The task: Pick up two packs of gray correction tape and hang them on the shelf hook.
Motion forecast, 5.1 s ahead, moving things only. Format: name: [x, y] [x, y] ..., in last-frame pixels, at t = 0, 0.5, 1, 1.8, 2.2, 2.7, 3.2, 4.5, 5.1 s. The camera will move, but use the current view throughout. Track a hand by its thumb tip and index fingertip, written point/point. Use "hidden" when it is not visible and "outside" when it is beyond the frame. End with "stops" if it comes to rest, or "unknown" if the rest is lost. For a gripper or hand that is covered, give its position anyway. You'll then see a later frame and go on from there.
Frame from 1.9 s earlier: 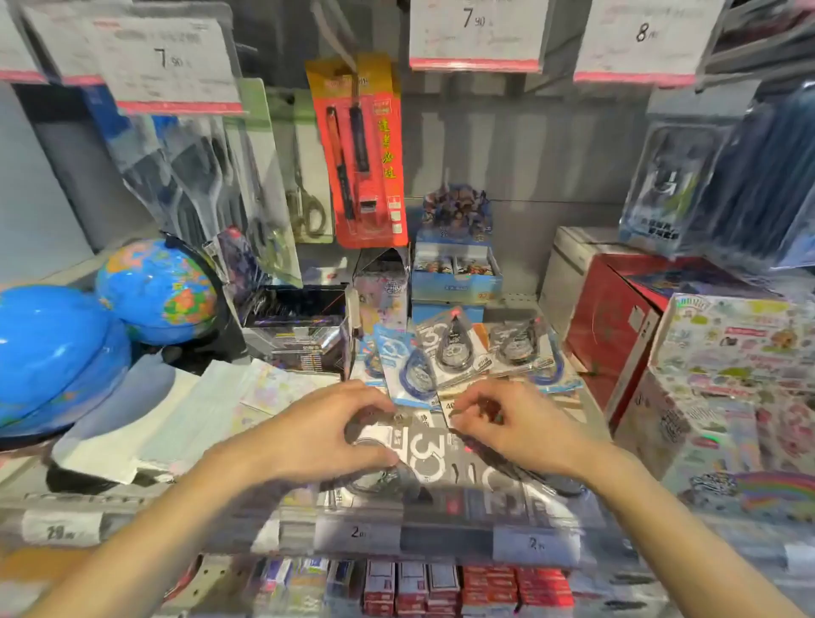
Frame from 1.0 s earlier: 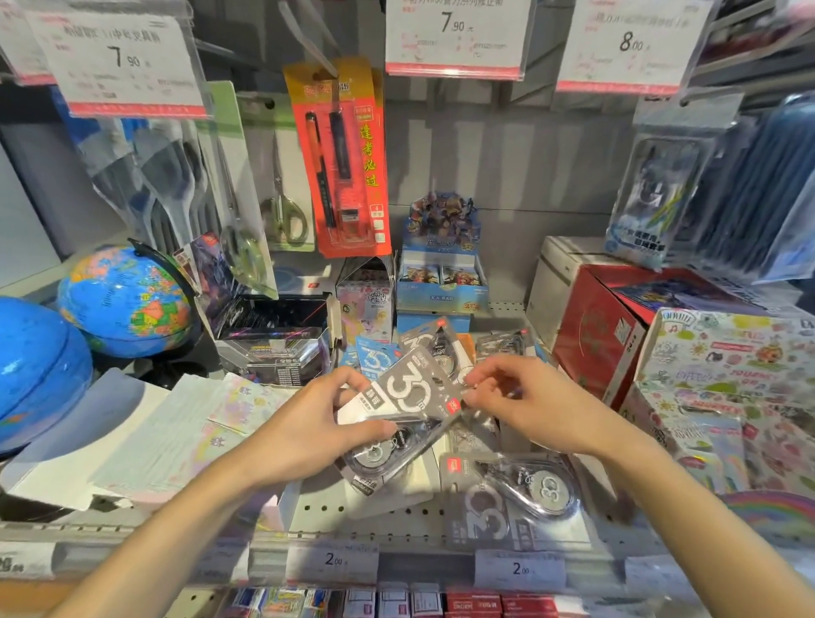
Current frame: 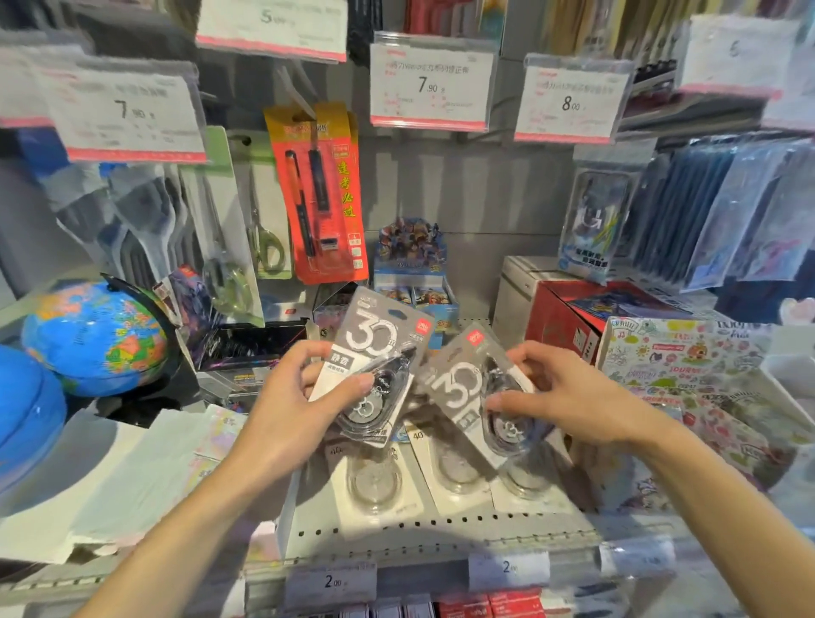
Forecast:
gray correction tape pack: [371, 366] [508, 275] [606, 191] [635, 91] [606, 116] [575, 139] [567, 151] [664, 219] [642, 190]
gray correction tape pack: [485, 396] [673, 281] [800, 233] [746, 175] [764, 165] [672, 186] [578, 183] [667, 174] hidden
white and red 6.00 price tag: [735, 54] [735, 54] [735, 54] [747, 17] [714, 51] [693, 68] [693, 68] [693, 68] [726, 46]
left hand: [370, 382]/[348, 355] [536, 289]/[488, 261] [647, 192]/[628, 161] [679, 87]/[673, 31] [645, 112]/[634, 61] [631, 133]/[577, 101] [602, 152]/[563, 131] [683, 116]/[681, 52] [733, 36]/[721, 34]
right hand: [486, 404]/[494, 379] [640, 281]/[643, 263] [745, 241]/[741, 214] [710, 179]/[706, 144] [730, 172]/[731, 141] [659, 178]/[662, 154] [576, 175]/[567, 186] [745, 222]/[716, 194] [711, 198]/[704, 165]

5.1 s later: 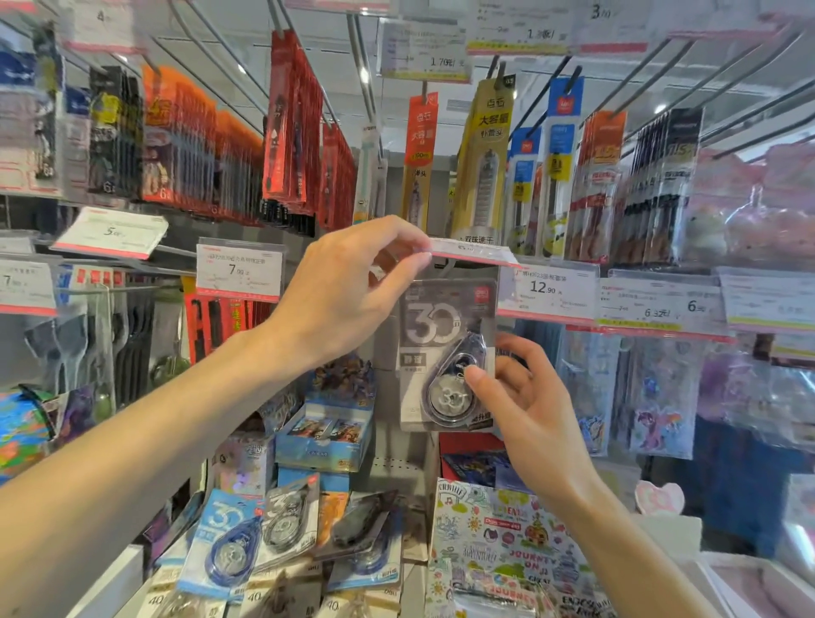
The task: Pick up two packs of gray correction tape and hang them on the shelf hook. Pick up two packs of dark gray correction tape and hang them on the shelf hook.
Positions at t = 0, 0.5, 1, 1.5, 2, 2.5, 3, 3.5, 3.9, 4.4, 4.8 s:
gray correction tape pack: [447, 354] [446, 349] [448, 353] [435, 348] [431, 345] stops
left hand: [422, 253]/[427, 249] [413, 267]/[424, 252] [405, 295]/[415, 264] [405, 350]/[402, 320] [407, 344]/[394, 318] [387, 358]/[388, 341] [315, 478]/[321, 465] [168, 469]/[171, 457] [179, 494]/[173, 483] [220, 533]/[238, 508] [230, 522]/[242, 501]
right hand: [471, 370]/[485, 338] [470, 362]/[487, 333] [471, 356]/[492, 326] [457, 349]/[474, 321] [447, 344]/[462, 317] [480, 365]/[480, 356] [502, 481]/[490, 482] [364, 490]/[353, 489] [305, 505]/[294, 505] [279, 515]/[309, 513] [293, 506]/[326, 475]

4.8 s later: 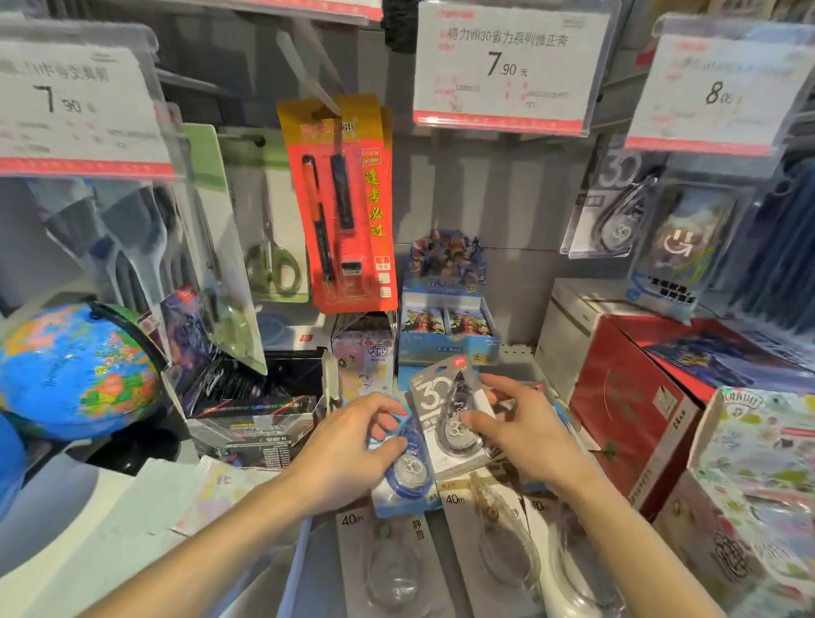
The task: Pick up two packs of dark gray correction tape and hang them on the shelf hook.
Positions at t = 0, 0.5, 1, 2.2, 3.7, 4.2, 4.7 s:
dark gray correction tape pack: [451, 413] [453, 383] [444, 389] [420, 379] outside outside outside
dark gray correction tape pack: hidden hidden [516, 409] [528, 398] outside outside [801, 230]
left hand: [403, 437]/[404, 412] [439, 394]/[427, 370] [447, 410]/[427, 370] [417, 410]/[397, 371] outside outside outside/[813, 84]
right hand: [462, 413]/[479, 375] [479, 388]/[486, 360] [544, 407]/[555, 393] [534, 411]/[557, 372] outside outside outside

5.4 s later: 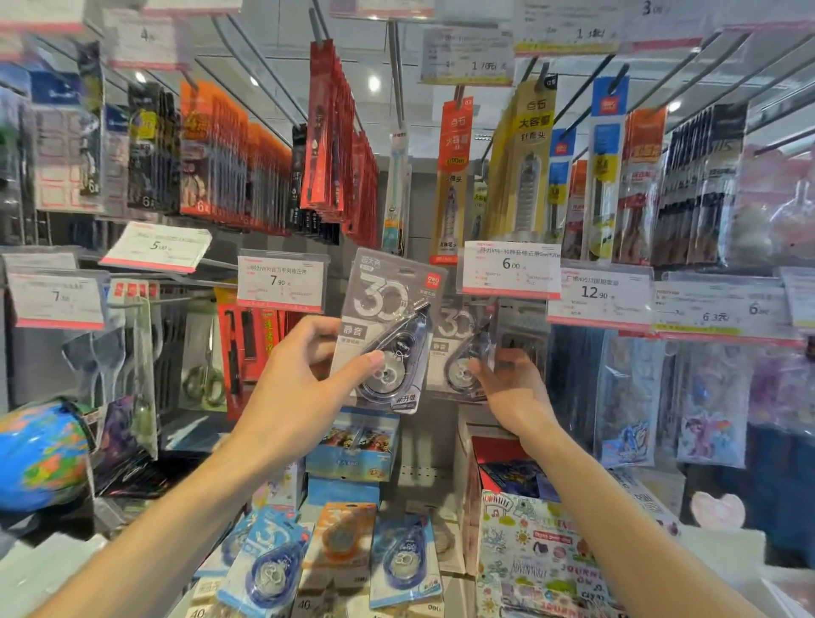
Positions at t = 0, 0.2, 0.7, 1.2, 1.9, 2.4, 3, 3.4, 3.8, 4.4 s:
dark gray correction tape pack: [386, 330] [388, 345] [441, 384] [497, 400] [490, 364] [484, 363] [471, 353] [461, 349] stops
left hand: [379, 352]/[358, 328] [380, 367]/[356, 344] [422, 400]/[418, 385] [447, 319]/[439, 279] [464, 262]/[473, 236] [450, 278]/[464, 250] [446, 366]/[439, 328] [449, 355]/[423, 324] [445, 355]/[427, 327] [429, 414]/[436, 403]
right hand: [466, 356]/[489, 355] [481, 366]/[493, 367] [473, 391]/[473, 374] [524, 422]/[528, 381] [508, 391]/[531, 347] [503, 382]/[527, 345] [495, 369]/[512, 332] [486, 358]/[494, 332] [485, 351]/[485, 343] [577, 422]/[565, 425]

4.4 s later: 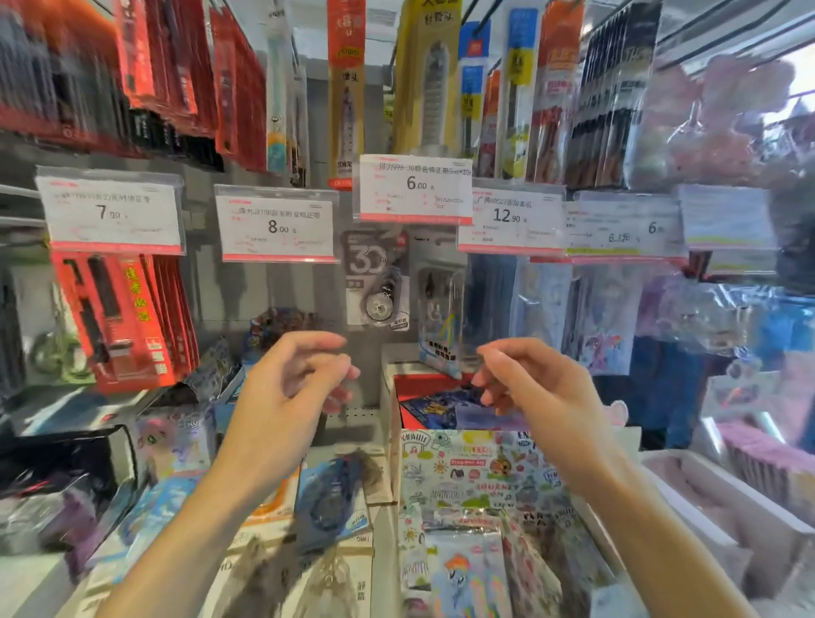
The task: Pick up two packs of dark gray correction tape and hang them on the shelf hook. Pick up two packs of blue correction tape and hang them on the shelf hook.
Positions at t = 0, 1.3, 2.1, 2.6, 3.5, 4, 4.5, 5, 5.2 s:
blue correction tape pack: [175, 539] [175, 539] [171, 536] [170, 488] [215, 469] [173, 404] [296, 361] [297, 272] [280, 249]
blue correction tape pack: [331, 502] [331, 502] [331, 502] [331, 502] [321, 471] [274, 415] [412, 376] [459, 354] [428, 338]
left hand: [337, 361]/[344, 349] [68, 484]/[72, 473] [181, 533]/[150, 521] [165, 505]/[153, 462] [207, 501]/[203, 455] [159, 442]/[151, 389] [285, 407]/[271, 349] [292, 325]/[264, 253] [278, 305]/[250, 231]
right hand: [490, 354]/[479, 358] [278, 468]/[266, 472] [238, 525]/[236, 524] [249, 507]/[246, 497] [325, 486]/[338, 459] [287, 443]/[298, 410] [424, 395]/[431, 367] [472, 362]/[488, 336] [447, 349]/[458, 317]

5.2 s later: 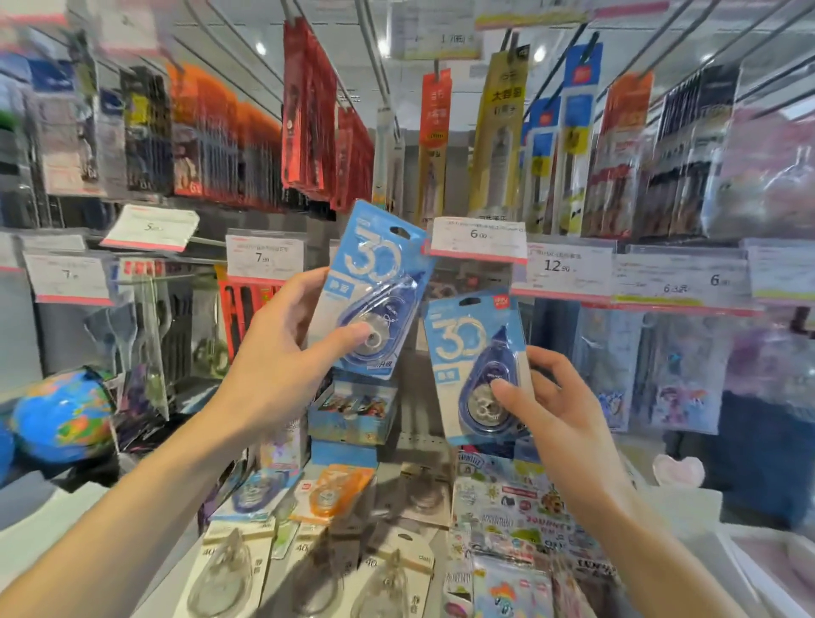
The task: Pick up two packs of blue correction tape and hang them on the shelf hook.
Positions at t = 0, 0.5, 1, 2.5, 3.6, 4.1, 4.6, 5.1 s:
blue correction tape pack: [369, 289] [363, 285] [363, 292] [429, 372] [463, 339] [458, 336] [457, 332] [451, 321]
blue correction tape pack: [479, 367] [464, 332] [463, 334] [453, 286] hidden hidden hidden hidden
left hand: [364, 330]/[351, 276] [362, 326]/[341, 269] [362, 321]/[341, 290] [408, 372]/[422, 369] [425, 243]/[428, 232] [422, 248]/[426, 237] [416, 348]/[421, 334] [439, 334]/[426, 296]
right hand: [497, 378]/[509, 352] [486, 343]/[507, 315] [482, 334]/[501, 313] [454, 387]/[460, 352] [482, 362]/[501, 317] [480, 350]/[504, 304] [478, 339]/[500, 302] [469, 331]/[484, 307]

